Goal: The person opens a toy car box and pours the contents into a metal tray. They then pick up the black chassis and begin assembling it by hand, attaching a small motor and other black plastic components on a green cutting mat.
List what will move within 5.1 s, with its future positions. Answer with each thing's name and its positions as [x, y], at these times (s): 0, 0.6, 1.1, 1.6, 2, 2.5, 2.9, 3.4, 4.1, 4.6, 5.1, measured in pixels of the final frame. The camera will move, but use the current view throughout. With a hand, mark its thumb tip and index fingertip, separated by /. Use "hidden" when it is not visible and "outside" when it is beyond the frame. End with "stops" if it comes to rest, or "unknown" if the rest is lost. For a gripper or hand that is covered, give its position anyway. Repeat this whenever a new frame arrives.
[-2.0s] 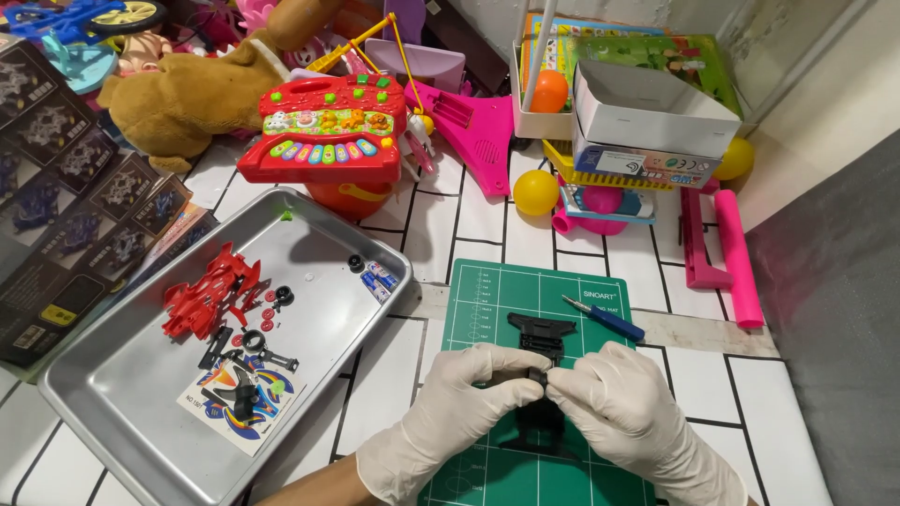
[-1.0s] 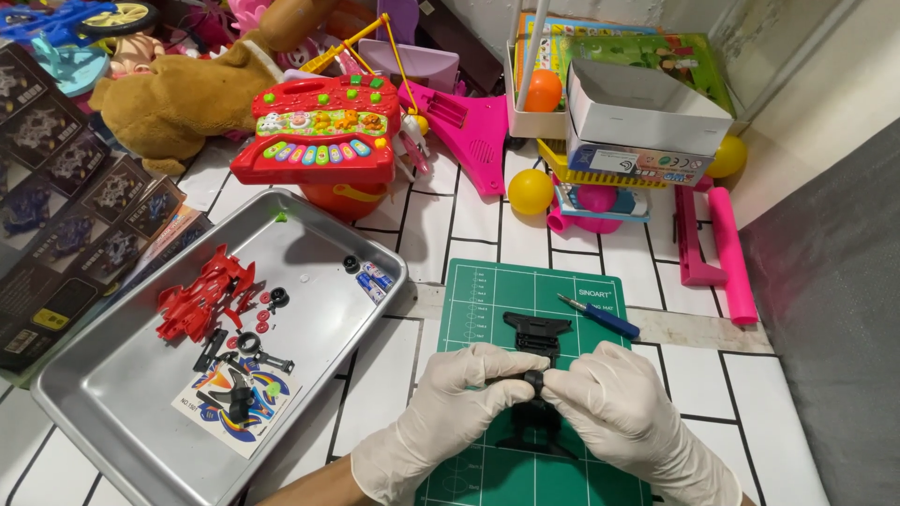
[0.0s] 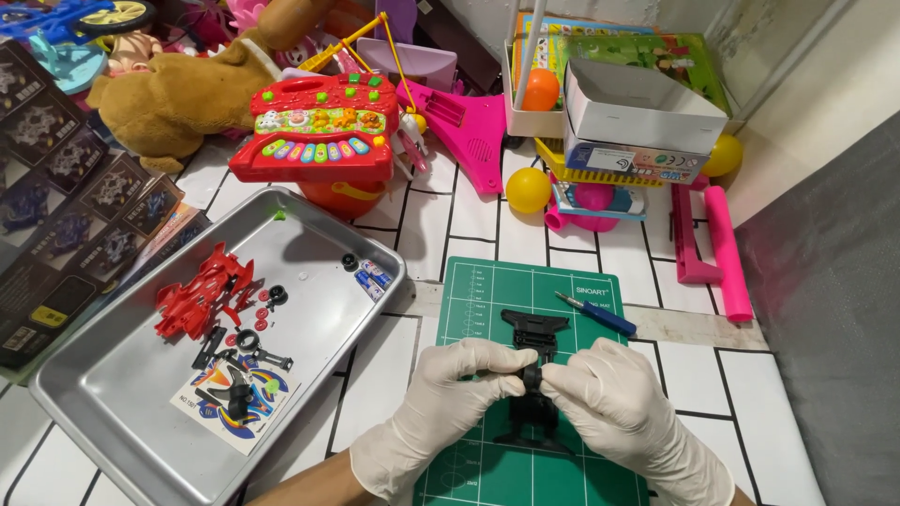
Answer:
small black wheel: [532, 377] [531, 382] [533, 386] [532, 387] [531, 388] [531, 389] [532, 389] [528, 382] [516, 351] [518, 352] [529, 362]
thin metal axle: hidden hidden hidden hidden hidden hidden hidden hidden [538, 356] [539, 356] [560, 365]
left hand: [525, 389]/[525, 358] [526, 398]/[524, 364] [525, 402]/[521, 372] [526, 404]/[520, 375] [528, 404]/[522, 374] [529, 408]/[523, 378] [531, 406]/[525, 378] [527, 398]/[529, 365] [513, 356]/[525, 331] [516, 362]/[526, 336] [527, 378]/[535, 345]

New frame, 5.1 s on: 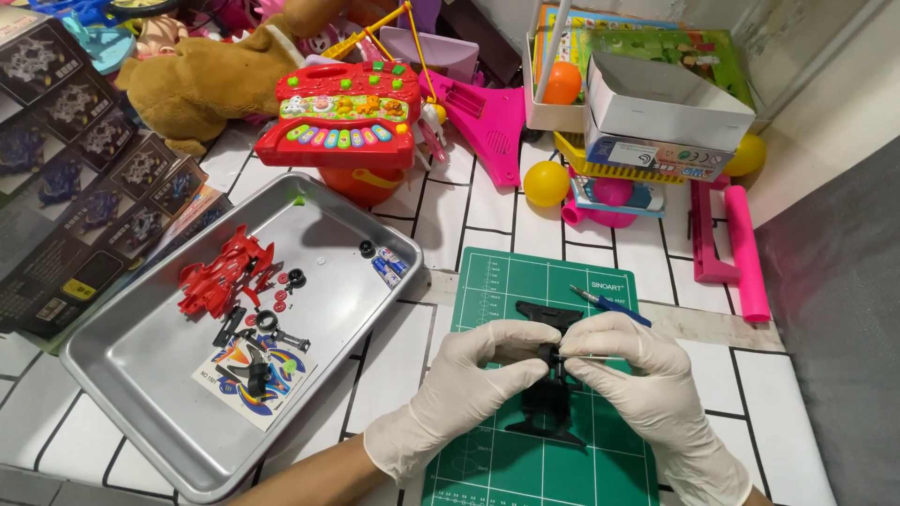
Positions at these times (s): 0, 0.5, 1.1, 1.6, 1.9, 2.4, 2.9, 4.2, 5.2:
small black wheel: [548, 353] [583, 353] hidden hidden hidden hidden hidden hidden [587, 337]
thin metal axle: [579, 357] [572, 343] [563, 327] [564, 328] [565, 327] [577, 331] [580, 332] [570, 334] [561, 334]
small black wheel: [295, 277] [295, 277] hidden hidden hidden [371, 272] [474, 312] [500, 321] [500, 327]
left hand: [546, 368]/[555, 336] [502, 312]/[513, 292] [391, 258]/[380, 225] [367, 287]/[336, 262] [345, 294]/[355, 293] [380, 282]/[376, 258] [485, 331]/[487, 305] [513, 337]/[523, 309] [516, 341]/[528, 315]
right hand: [565, 365]/[565, 352] [589, 348]/[580, 334] [583, 339]/[576, 328] [585, 340]/[578, 330] [587, 342]/[579, 330] [594, 343]/[587, 331] [604, 344]/[589, 333] [595, 338]/[581, 325] [583, 347]/[576, 322]

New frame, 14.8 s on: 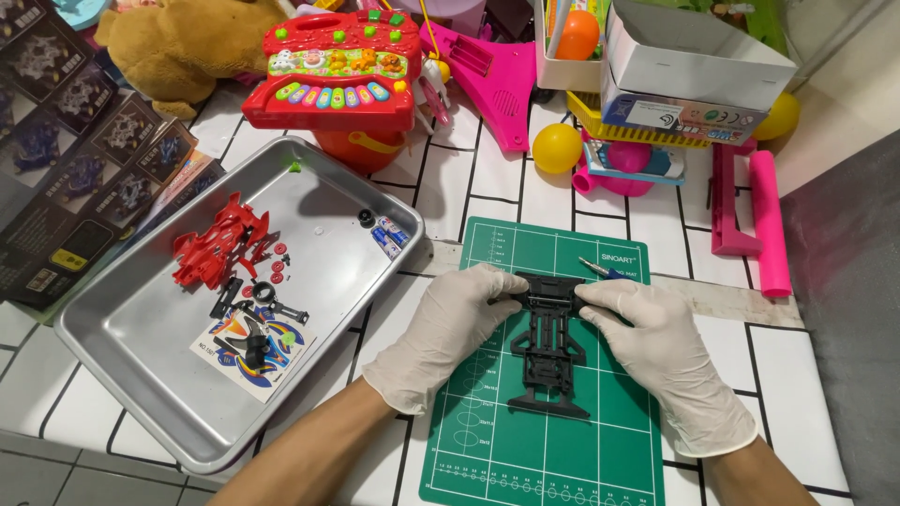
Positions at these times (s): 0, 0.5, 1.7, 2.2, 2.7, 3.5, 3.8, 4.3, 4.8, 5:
black toy car chassis: [548, 346] [548, 346] [551, 343] [551, 343] [551, 343] [551, 343] [551, 343] [549, 346] [562, 340] [570, 347]
small black wheel: [520, 297] [521, 296] [524, 297] [524, 297] [524, 297] [524, 297] [524, 297] [526, 300] [543, 291] [550, 297]
black rubber tire: [263, 292] [263, 292] [263, 292] [275, 291] [287, 290] [428, 258] [501, 253] [500, 277] [534, 289] [541, 293]
left hand: [517, 308]/[530, 284] [518, 308]/[529, 283] [522, 291]/[510, 268] [288, 273]/[285, 258] [288, 305]/[303, 288] [434, 259]/[460, 242] [506, 268]/[533, 252] [501, 303]/[519, 268] [534, 311]/[540, 274] [537, 312]/[545, 278]
right hand: [583, 309]/[574, 297] [584, 312]/[576, 297] [591, 302]/[591, 273] [594, 298]/[592, 282] [591, 299]/[589, 284] [569, 307]/[577, 257] [551, 307]/[566, 256] [546, 311]/[557, 276] [555, 304]/[567, 249] [544, 306]/[564, 254]

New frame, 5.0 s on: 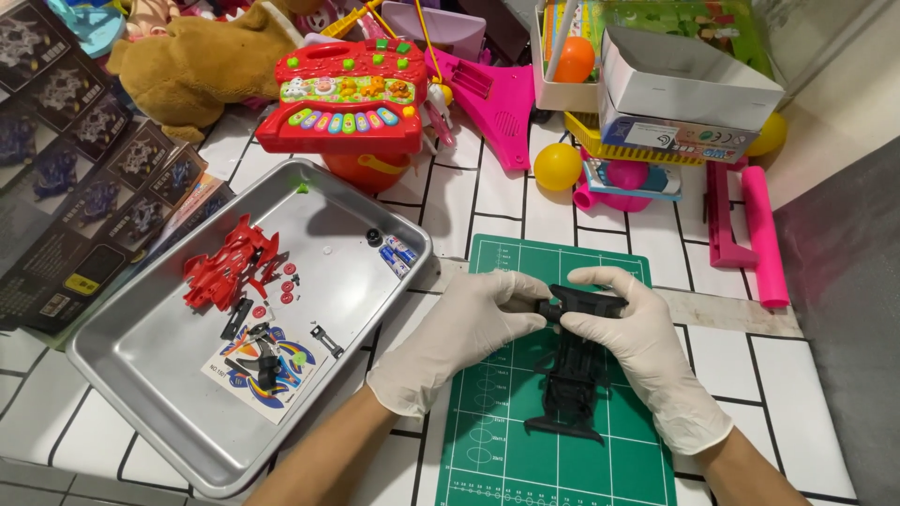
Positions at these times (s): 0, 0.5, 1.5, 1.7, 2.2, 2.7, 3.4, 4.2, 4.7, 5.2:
small black wheel: [555, 312] [562, 319] [563, 328] [563, 328] [561, 330] [560, 326] [558, 323] [558, 329] stops
black rubber tire: [547, 309] [554, 318] [558, 328] [559, 328] [557, 330] [558, 326] [555, 323] [556, 329] stops
left hand: [543, 328]/[549, 294] [549, 341]/[555, 303] [554, 346]/[555, 310] [554, 343]/[557, 307] [554, 347]/[555, 311] [556, 343]/[555, 307] [548, 338]/[550, 307] [550, 344]/[548, 312] [551, 342]/[549, 318] [551, 344]/[548, 320]
right hand: [549, 321]/[566, 269] [555, 336]/[578, 277] [558, 341]/[572, 280] [558, 340]/[573, 281] [559, 341]/[575, 287] [555, 338]/[573, 289] [557, 334]/[570, 287] [558, 341]/[567, 296] [562, 339]/[570, 304] [562, 339]/[568, 305]

